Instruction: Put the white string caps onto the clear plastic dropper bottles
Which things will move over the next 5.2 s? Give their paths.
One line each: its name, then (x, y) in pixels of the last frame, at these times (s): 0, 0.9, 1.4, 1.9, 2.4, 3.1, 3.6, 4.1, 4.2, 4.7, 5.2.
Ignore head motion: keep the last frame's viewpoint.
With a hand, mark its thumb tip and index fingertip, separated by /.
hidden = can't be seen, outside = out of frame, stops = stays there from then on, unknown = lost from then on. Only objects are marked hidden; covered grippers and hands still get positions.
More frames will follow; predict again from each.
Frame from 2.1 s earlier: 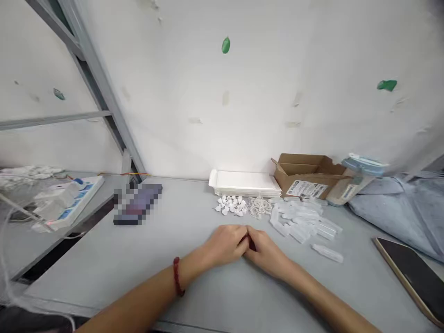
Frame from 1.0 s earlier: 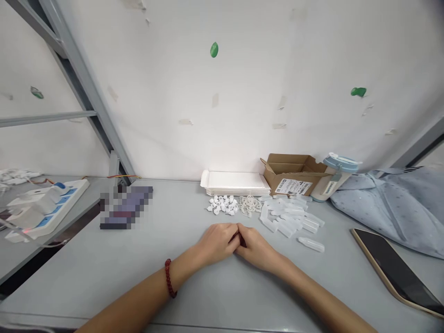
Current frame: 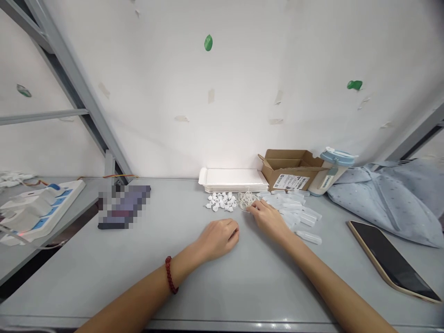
clear plastic dropper bottle: hidden hidden hidden hidden hidden (268, 216) (244, 221) (241, 222) (241, 222) (240, 224) (241, 228)
white string cap: hidden (246, 209) (244, 210) (239, 216) (236, 219) (235, 217) (233, 215) (231, 215) (232, 215) (234, 218) (238, 224)
left hand: (236, 232)/(236, 237) (236, 232)/(235, 238) (236, 225)/(237, 224) (240, 227)/(240, 218) (234, 221)/(237, 222) (232, 221)/(236, 222) (233, 218)/(235, 220) (234, 215)/(234, 222) (235, 216)/(234, 221) (236, 216)/(237, 219) (239, 224)/(240, 226)
right hand: (259, 212)/(250, 213) (255, 212)/(246, 214) (248, 210)/(245, 213) (243, 215)/(241, 220) (242, 217)/(239, 221) (273, 220)/(275, 217) (246, 225)/(250, 224) (243, 228)/(246, 225) (243, 227)/(246, 226) (242, 230)/(246, 231) (241, 235)/(247, 236)

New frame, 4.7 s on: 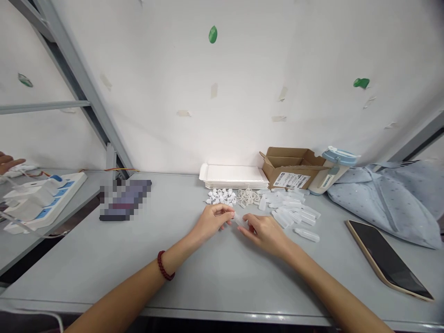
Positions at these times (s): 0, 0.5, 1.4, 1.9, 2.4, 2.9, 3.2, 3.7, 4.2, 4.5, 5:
clear plastic dropper bottle: (239, 220) (240, 224) (241, 220) (241, 218) (242, 230) (232, 230) (213, 226) (208, 228) stops
white string cap: (234, 215) (238, 220) (235, 218) (241, 213) (231, 214) (221, 214) (214, 215) (212, 217) (209, 218) hidden hidden
left hand: (236, 213)/(236, 215) (238, 220)/(239, 222) (236, 222)/(242, 219) (235, 226)/(242, 215) (242, 235)/(245, 223) (232, 235)/(237, 226) (211, 236)/(217, 220) (204, 238)/(211, 223) (207, 243)/(209, 223) (210, 243)/(208, 225) (209, 241)/(214, 226)
right hand: (241, 226)/(245, 228) (240, 232)/(246, 232) (241, 223)/(236, 217) (242, 219)/(241, 217) (239, 220)/(238, 219) (237, 223)/(236, 225) (235, 231)/(234, 232) stops

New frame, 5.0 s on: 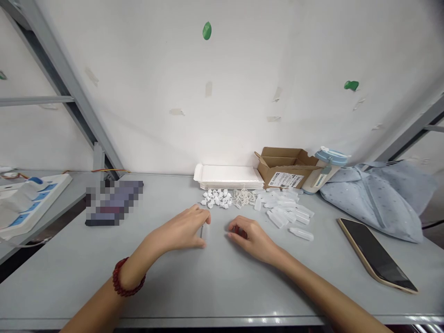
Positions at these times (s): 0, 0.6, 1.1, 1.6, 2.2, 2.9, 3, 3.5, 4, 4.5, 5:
white string cap: hidden hidden hidden hidden (237, 205) (230, 209) (229, 212) (227, 213) (222, 206) stops
left hand: (203, 243)/(209, 228) (201, 247)/(211, 228) (203, 249)/(212, 228) (202, 247)/(210, 230) (204, 242)/(212, 226) (228, 216)/(231, 208) (229, 215)/(232, 211) (229, 218)/(232, 212) (223, 208)/(224, 209) stops
right hand: (230, 233)/(228, 234) (241, 219)/(238, 216) (241, 220)/(235, 212) (239, 221)/(234, 211) (238, 220)/(234, 208) (238, 230)/(230, 209) (237, 234)/(229, 212) (235, 233)/(226, 211) (246, 211)/(241, 202) (258, 206)/(256, 204) (259, 202)/(257, 200)

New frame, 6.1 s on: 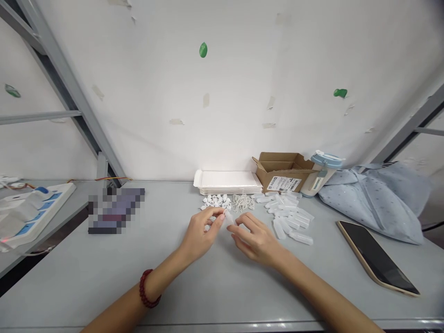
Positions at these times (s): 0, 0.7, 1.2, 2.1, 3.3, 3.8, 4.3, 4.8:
clear plastic dropper bottle: (231, 222) (233, 226) (235, 228) (231, 226) (219, 237) stops
white string cap: (225, 212) (229, 218) (232, 219) (232, 214) (217, 225) stops
left hand: (223, 216)/(228, 214) (228, 220)/(231, 219) (228, 223)/(233, 221) (235, 235)/(236, 214) (206, 252)/(208, 228) (205, 250)/(210, 229) (215, 254)/(212, 233) (217, 254)/(215, 232)
right hand: (238, 234)/(229, 232) (240, 238)/(232, 239) (237, 236)/(232, 222) (237, 229)/(230, 217) (218, 253)/(214, 225) (217, 255)/(214, 227) stops

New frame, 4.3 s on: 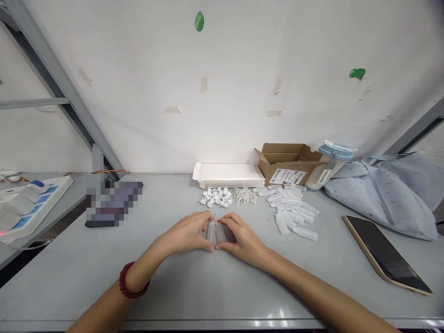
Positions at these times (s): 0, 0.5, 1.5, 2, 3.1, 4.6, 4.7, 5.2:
left hand: (214, 250)/(211, 227) (217, 249)/(214, 227) (217, 255)/(217, 220) (218, 253)/(222, 224) (213, 243)/(217, 220) (220, 229)/(219, 207) (220, 228)/(219, 207) (218, 219)/(218, 205)
right hand: (217, 248)/(216, 223) (217, 248)/(215, 223) (215, 254)/(218, 224) (227, 251)/(221, 222) (238, 223)/(233, 211) (246, 203)/(247, 184) (247, 202)/(250, 182) (246, 201)/(243, 192)

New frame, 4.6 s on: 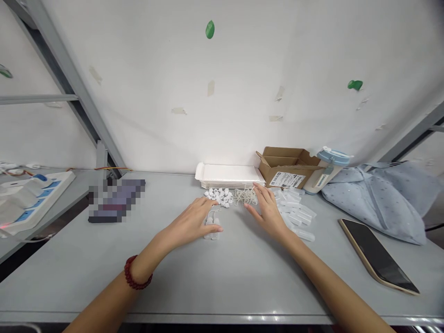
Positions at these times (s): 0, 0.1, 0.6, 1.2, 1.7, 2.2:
clear plastic dropper bottle: (281, 224) (281, 224) (281, 224) (281, 224) (281, 224) (257, 218)
white string cap: hidden hidden (247, 193) (235, 217) (227, 211) (228, 215)
left hand: (223, 227)/(222, 207) (222, 226)/(221, 207) (220, 217)/(220, 205) (231, 221)/(233, 226) (224, 214)/(225, 218) (227, 218)/(228, 222)
right hand: (247, 204)/(249, 185) (248, 202)/(252, 183) (248, 201)/(245, 192) (240, 218)/(230, 213) (278, 213)/(285, 220) (255, 222)/(255, 222)

